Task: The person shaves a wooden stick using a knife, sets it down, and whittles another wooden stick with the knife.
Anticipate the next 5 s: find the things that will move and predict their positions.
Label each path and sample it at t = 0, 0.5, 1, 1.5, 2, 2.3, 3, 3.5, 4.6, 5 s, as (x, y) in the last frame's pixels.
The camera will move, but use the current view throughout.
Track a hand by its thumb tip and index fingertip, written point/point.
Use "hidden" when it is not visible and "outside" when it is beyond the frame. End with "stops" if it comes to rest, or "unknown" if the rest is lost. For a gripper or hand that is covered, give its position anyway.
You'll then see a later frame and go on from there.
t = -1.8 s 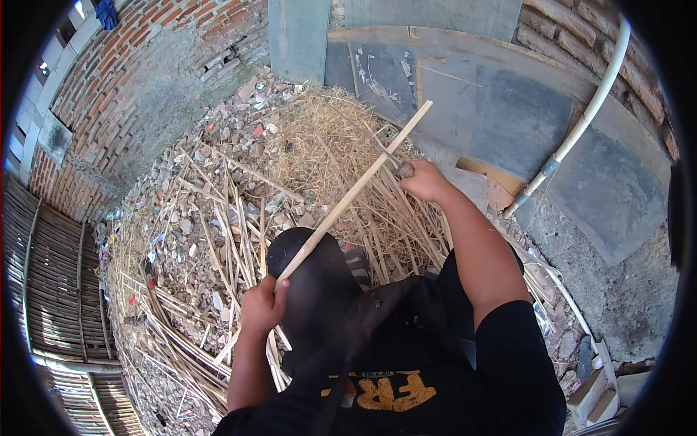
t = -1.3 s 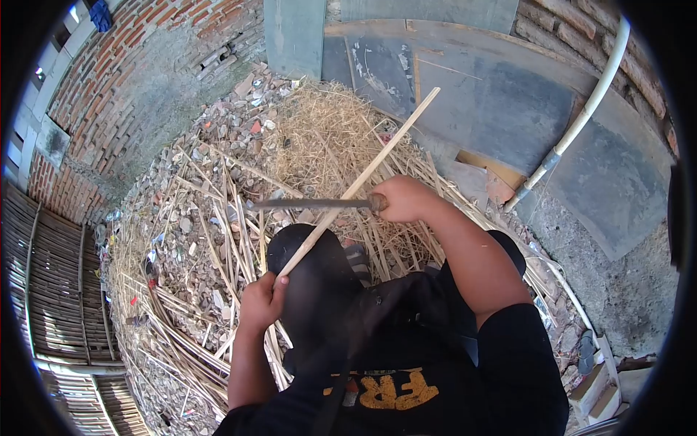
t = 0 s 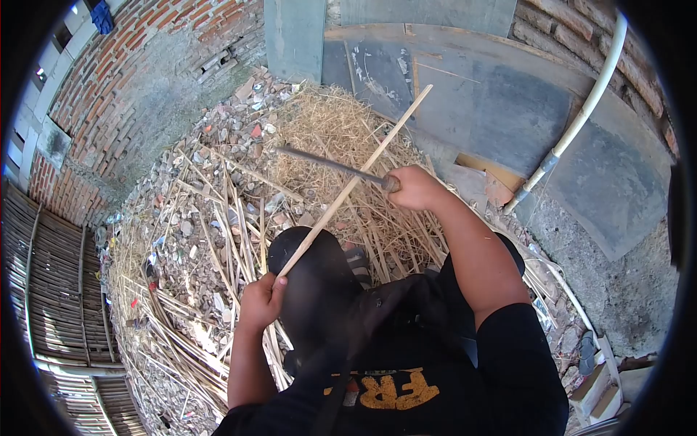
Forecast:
thin wooden stick: (355, 181) (357, 185) (359, 184) (359, 181) (342, 187) (346, 185) (340, 188) (346, 189) (348, 198) (360, 192)
long knife with wooden handle: (340, 167) (326, 198) (322, 211) (324, 211) (342, 201) (329, 220) (333, 189) (382, 154) (374, 157) (329, 214)
right hand: (394, 197)/(389, 185) (388, 214)/(382, 204) (382, 222)/(375, 212) (384, 220)/(380, 211) (404, 212)/(402, 200) (385, 225)/(387, 211) (382, 210)/(383, 203) (399, 182)/(398, 172) (396, 190)/(399, 179) (383, 228)/(384, 215)

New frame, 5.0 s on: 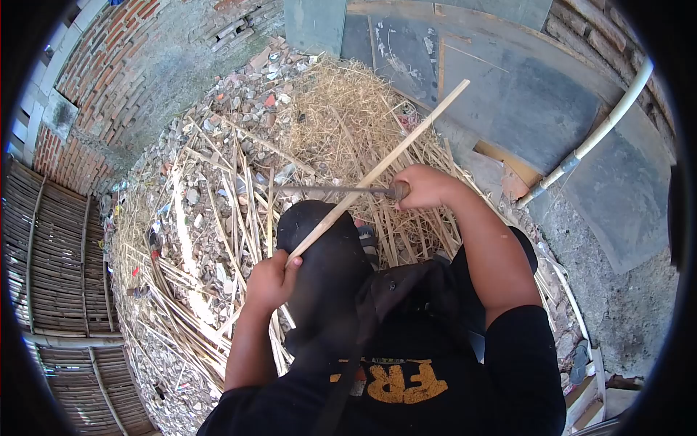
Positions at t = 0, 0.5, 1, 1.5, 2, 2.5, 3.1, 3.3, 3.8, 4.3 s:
thin wooden stick: (379, 169) (368, 155) (373, 160) (370, 153) (378, 156) (370, 152) (368, 150) (367, 155) (376, 151) (369, 155)
long knife with wooden handle: (344, 190) (333, 177) (338, 175) (333, 177) (334, 195) (337, 180) (337, 182) (364, 135) (343, 180) (374, 130)
left hand: (298, 258)/(285, 269) (298, 257)/(285, 271) (297, 256)/(283, 270) (297, 255)/(283, 269) (296, 253)/(283, 265) (296, 253)/(282, 267) (295, 252)/(281, 266) (292, 253)/(279, 267) (293, 252)/(280, 265) (284, 262)/(271, 274)
right hand: (400, 209)/(401, 196) (397, 198)/(397, 192) (398, 196)/(399, 188) (397, 196)/(395, 191) (396, 202)/(394, 193) (402, 198)/(398, 191) (399, 197)/(400, 192) (408, 176)/(409, 170) (410, 193)/(404, 182) (429, 168)/(426, 154)

